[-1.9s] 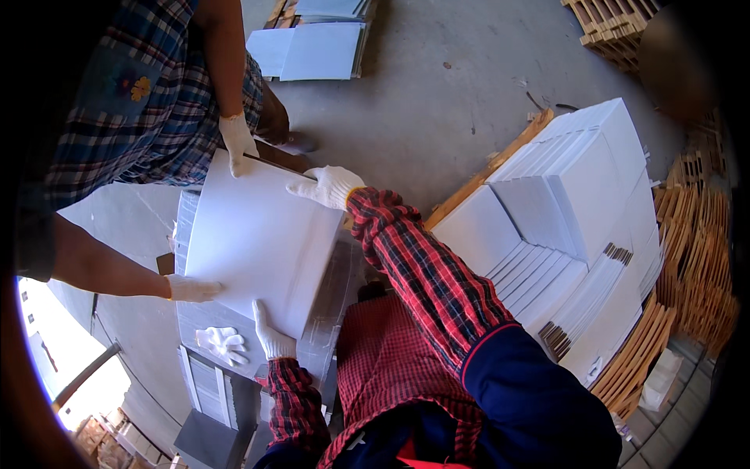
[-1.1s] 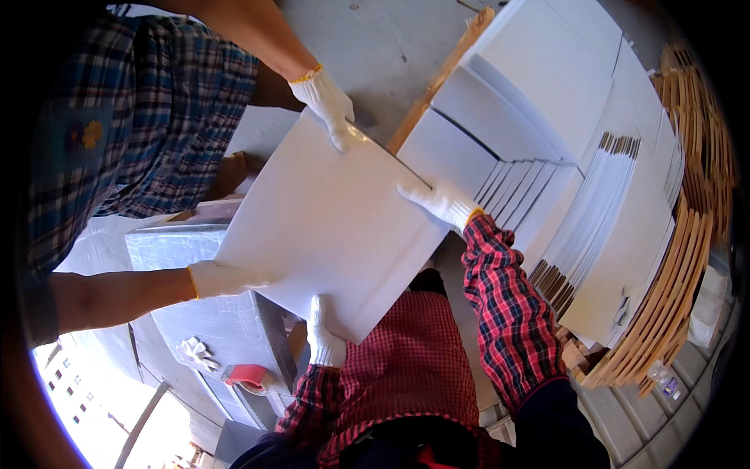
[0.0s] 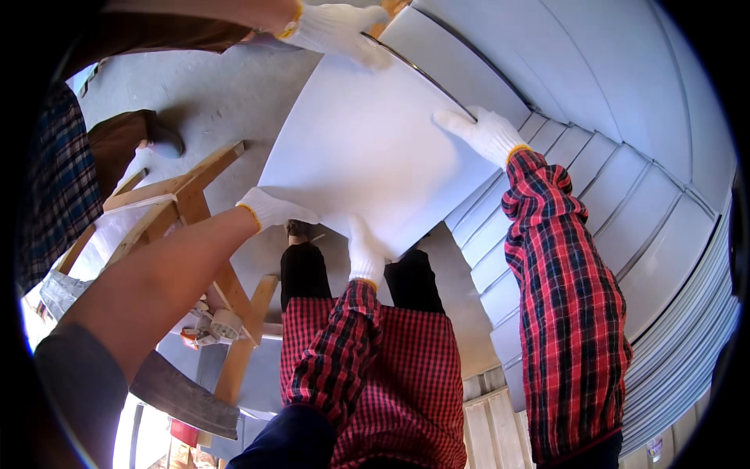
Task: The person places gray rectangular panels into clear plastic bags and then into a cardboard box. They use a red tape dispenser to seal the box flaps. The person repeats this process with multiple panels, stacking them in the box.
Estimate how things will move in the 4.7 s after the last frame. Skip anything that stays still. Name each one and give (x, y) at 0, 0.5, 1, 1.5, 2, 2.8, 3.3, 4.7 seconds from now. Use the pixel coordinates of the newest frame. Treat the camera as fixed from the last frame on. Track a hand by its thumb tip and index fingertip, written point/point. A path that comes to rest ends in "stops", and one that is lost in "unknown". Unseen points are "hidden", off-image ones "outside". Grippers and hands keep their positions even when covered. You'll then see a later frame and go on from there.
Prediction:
flat white cardboard box: (373, 150) (389, 143) (415, 138) (443, 129) (439, 136) (439, 136) (439, 136) hidden
left hand: (350, 213)/(373, 207) (300, 222)/(313, 209) (389, 218)/(379, 200) (411, 208)/(406, 196) (343, 229)/(342, 240) (308, 308)/(306, 288) (289, 341)/(296, 336) (349, 411)/(354, 390)
right hand: (440, 120)/(472, 121) (419, 223)/(415, 219) (446, 240)/(425, 217) (433, 233)/(432, 211) (402, 300)/(402, 306) (380, 327)/(374, 299) (266, 359)/(264, 329) (201, 311)/(202, 301)

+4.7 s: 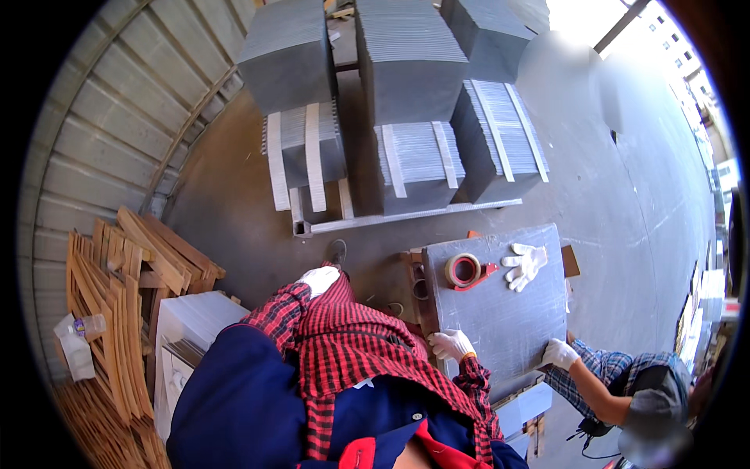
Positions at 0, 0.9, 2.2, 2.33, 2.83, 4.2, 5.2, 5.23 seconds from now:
gray square panel: (288, 74) (282, 57) (251, 36) (252, 43) (297, 73) (494, 358) (482, 351) (482, 351)
left hand: (337, 272)/(337, 271) (253, 57)/(242, 70) (251, 89)/(248, 98) (245, 100)/(244, 107) (294, 172)/(316, 182) (495, 302)/(485, 293) (387, 336)/(383, 333) (387, 334)/(383, 331)
right hand: (434, 338)/(434, 340) (357, 224)/(363, 230) (304, 86)/(304, 80) (307, 98)/(310, 98) (322, 148)/(335, 154) (482, 382)/(476, 385) (238, 403)/(220, 411) (230, 400)/(211, 405)

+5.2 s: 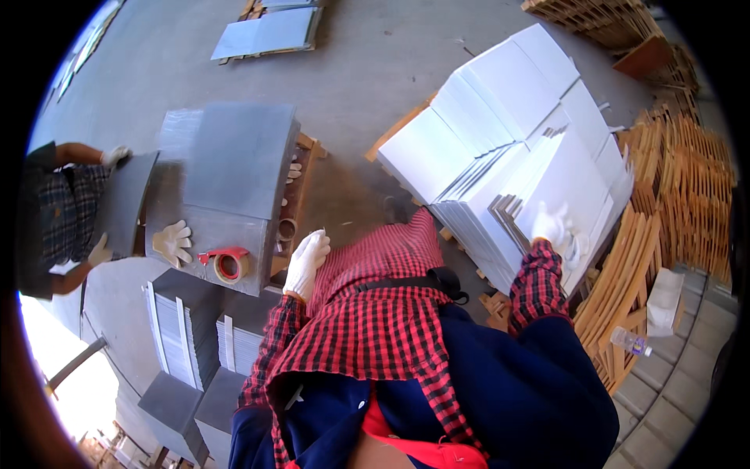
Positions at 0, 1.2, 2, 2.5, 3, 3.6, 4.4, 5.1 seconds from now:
white work glove: (574, 244) (248, 196) (197, 141) (252, 215) (274, 129) (260, 205) (270, 225) (234, 248)
left hand: (314, 236)/(322, 232) (313, 291)/(316, 286) (294, 223)/(300, 222) (278, 246)/(290, 247) (276, 236)/(286, 235) (293, 250)/(299, 245) (257, 257)/(246, 250) (246, 274)/(232, 281)
right hand: (541, 203)/(566, 205) (270, 197)/(256, 192) (213, 146)/(200, 146) (264, 211)/(247, 219) (291, 127)/(275, 128) (264, 207)/(261, 211) (251, 225)/(261, 231) (233, 172)/(221, 159)

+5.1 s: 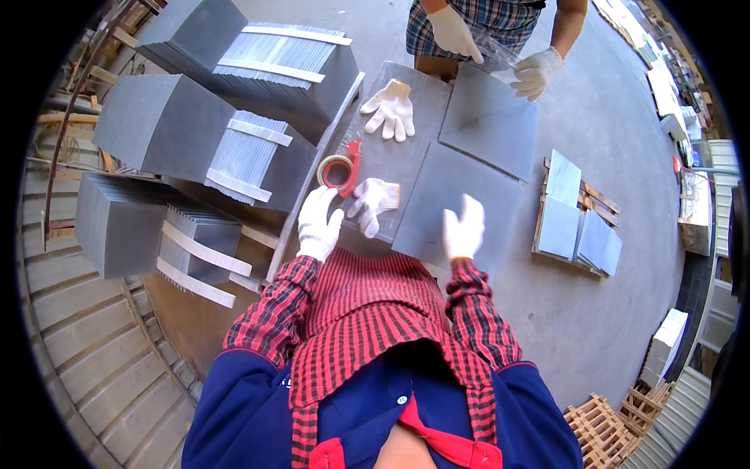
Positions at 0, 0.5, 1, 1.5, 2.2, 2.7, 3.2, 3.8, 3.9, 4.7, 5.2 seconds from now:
gray square panel: (457, 205) (456, 214) (471, 253) (501, 240) (527, 200) (522, 187) (516, 200) (499, 229) (496, 237) (493, 243) (490, 242)
gray square panel with dark vein: (490, 123) (490, 123) (490, 123) (490, 123) (490, 123) (485, 150) (483, 179) (497, 173) stops
left hand: (342, 213)/(337, 194) (396, 244)/(382, 243) (422, 262)/(418, 246) (458, 215)/(447, 202) (459, 183)/(449, 181) (472, 180)/(461, 176) (463, 194)/(453, 190) (456, 194)/(448, 194) (452, 201)/(443, 198) (443, 207)/(435, 201) (439, 203)/(439, 197)
right hand: (451, 215)/(467, 201) (486, 264)/(488, 272) (537, 293)/(529, 289) (569, 224)/(561, 225) (532, 171)/(538, 183) (496, 98)/(504, 90) (487, 138)/(493, 116) (549, 249)/(533, 239) (547, 253)/(531, 248) (541, 261)/(523, 253) (508, 266)/(515, 246)

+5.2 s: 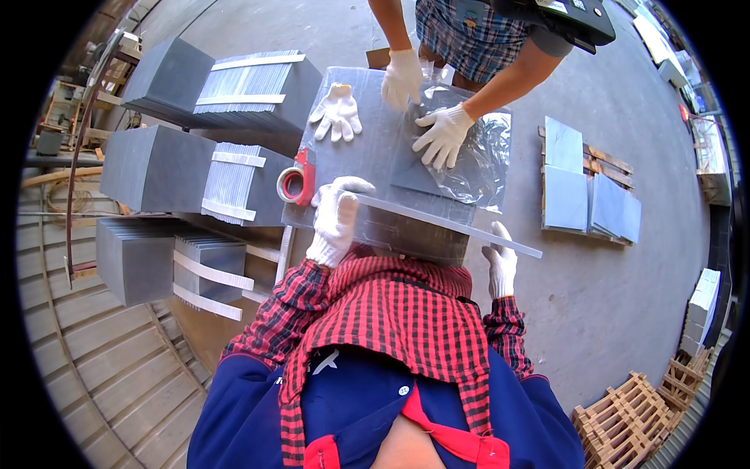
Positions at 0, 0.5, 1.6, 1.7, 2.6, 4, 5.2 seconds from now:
gray square panel: (436, 225) (435, 227) (477, 191) (479, 186) (461, 143) (443, 133) (443, 133)
left hand: (349, 197)/(367, 189) (370, 213)/(367, 195) (439, 185)/(417, 179) (443, 175)/(424, 171) (429, 127)/(425, 125) (391, 215)/(391, 201) (226, 320)/(228, 320)
right hand: (488, 247)/(494, 224) (477, 238)/(475, 229) (522, 246)/(519, 235) (527, 230)/(523, 225) (514, 153)/(504, 166) (505, 175)/(512, 172) (253, 268)/(256, 263)

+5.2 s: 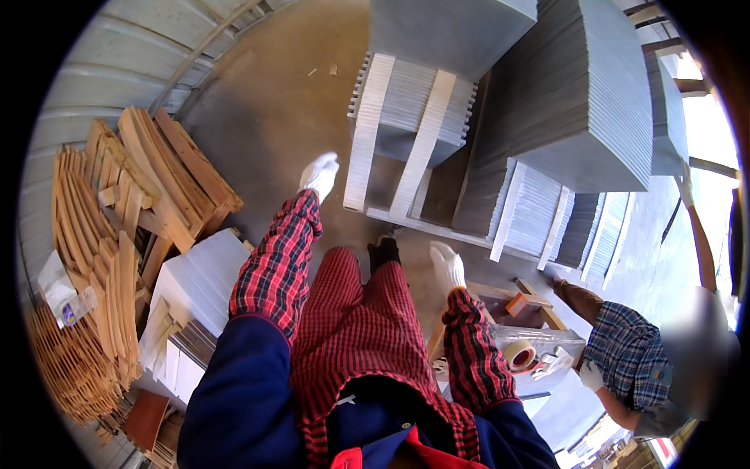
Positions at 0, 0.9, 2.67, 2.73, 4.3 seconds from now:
gray square panel: (408, 141) (404, 145) (462, 351) (465, 351) (445, 362)
left hand: (333, 165)/(330, 158) (354, 114)/(345, 117) (421, 292)/(426, 309) (436, 299)/(439, 314) (455, 371)/(453, 352)
right hand: (433, 248)/(434, 241) (447, 166)/(460, 147) (471, 422)/(472, 411) (463, 422)/(465, 411) (462, 396)/(458, 388)

